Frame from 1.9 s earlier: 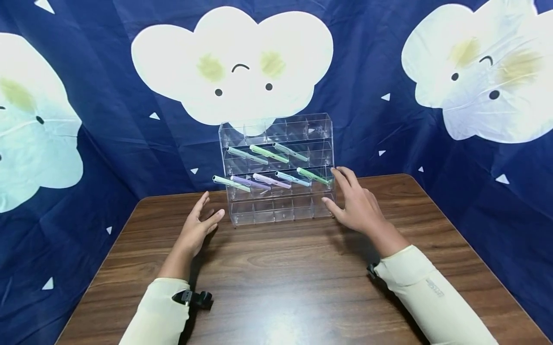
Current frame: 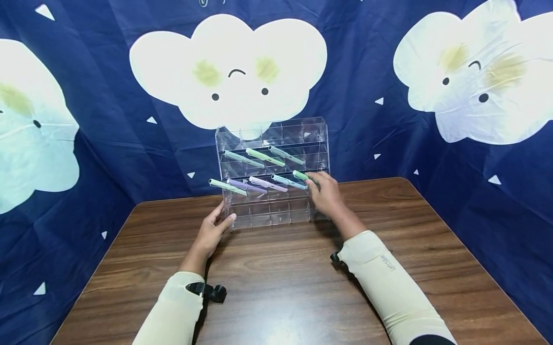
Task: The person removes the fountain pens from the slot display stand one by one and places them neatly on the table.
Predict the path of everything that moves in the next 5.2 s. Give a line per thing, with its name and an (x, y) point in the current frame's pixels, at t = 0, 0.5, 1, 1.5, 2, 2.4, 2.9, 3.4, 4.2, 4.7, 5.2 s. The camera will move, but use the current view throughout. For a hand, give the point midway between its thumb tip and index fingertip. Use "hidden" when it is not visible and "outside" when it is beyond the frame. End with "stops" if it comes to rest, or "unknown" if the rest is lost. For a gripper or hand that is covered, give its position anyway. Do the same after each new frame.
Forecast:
bright green fountain pen: (308, 179) (309, 178) (310, 173) (308, 172) (302, 174) (289, 188) (267, 220) (251, 244) (244, 260) stops
right hand: (299, 177) (299, 176) (301, 172) (299, 168) (294, 172) (280, 181) (257, 201) (239, 226) (232, 247) stops

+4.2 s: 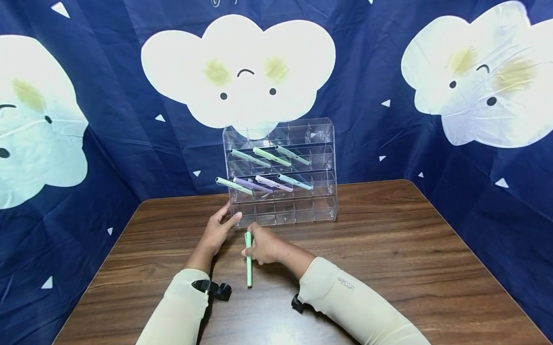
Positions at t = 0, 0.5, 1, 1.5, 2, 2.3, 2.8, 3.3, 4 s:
right hand: (237, 245) (239, 249) (238, 246) (238, 243) (245, 241) (254, 233) (272, 214) (278, 196) (282, 184)

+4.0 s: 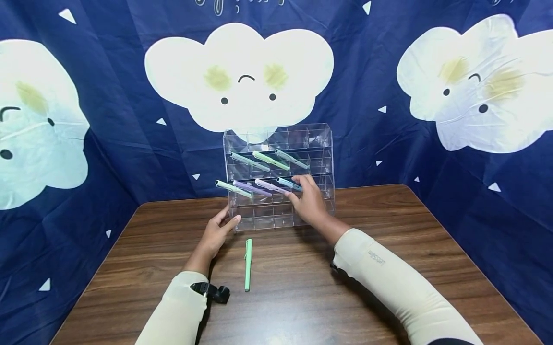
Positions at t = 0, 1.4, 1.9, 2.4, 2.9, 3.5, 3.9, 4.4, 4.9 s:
pale blue fountain pen: (293, 185) (293, 185) (291, 175) (287, 173) (272, 188) (264, 215) (264, 229) (266, 248) (259, 256)
right hand: (281, 186) (282, 183) (282, 173) (274, 170) (258, 185) (252, 217) (251, 229) (247, 230) (246, 241)

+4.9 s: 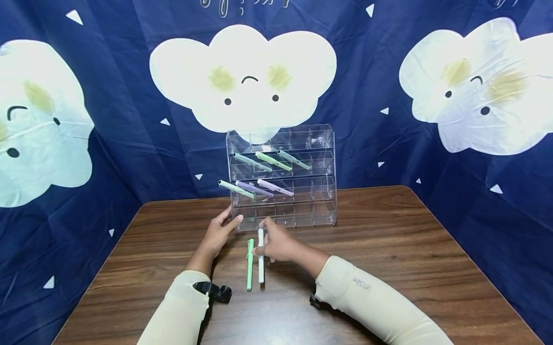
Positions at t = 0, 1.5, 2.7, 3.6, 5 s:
right hand: (248, 240) (247, 250) (255, 242) (266, 205) (265, 189)

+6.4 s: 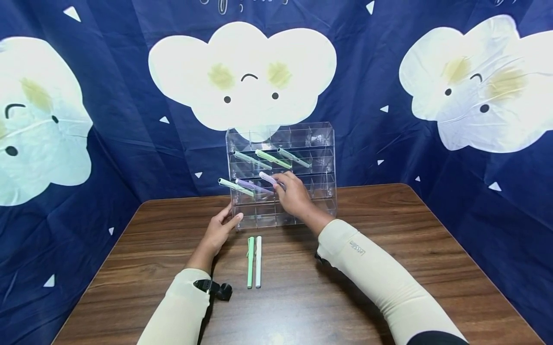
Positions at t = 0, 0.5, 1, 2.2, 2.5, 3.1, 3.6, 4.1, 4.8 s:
pale pink-lilac fountain pen: (276, 183) (274, 177) (272, 173) (272, 201) (272, 211) (273, 229) (271, 244) (268, 252) (267, 258)
right hand: (265, 181) (263, 175) (261, 169) (263, 202) (262, 209) (260, 211) (259, 229) (257, 239) (256, 245)

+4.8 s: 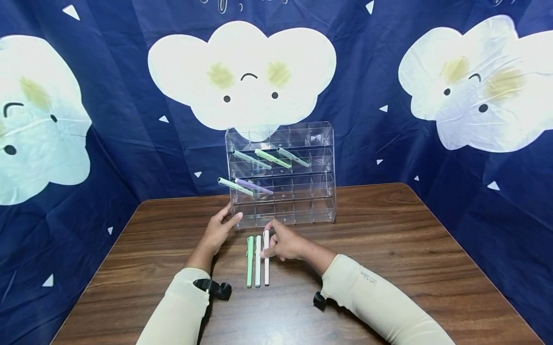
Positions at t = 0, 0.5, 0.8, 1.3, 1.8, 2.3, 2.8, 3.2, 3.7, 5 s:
right hand: (255, 244) (255, 246) (255, 247) (254, 247) (254, 246) (255, 244) (259, 245) (260, 241) (259, 223) (245, 187)

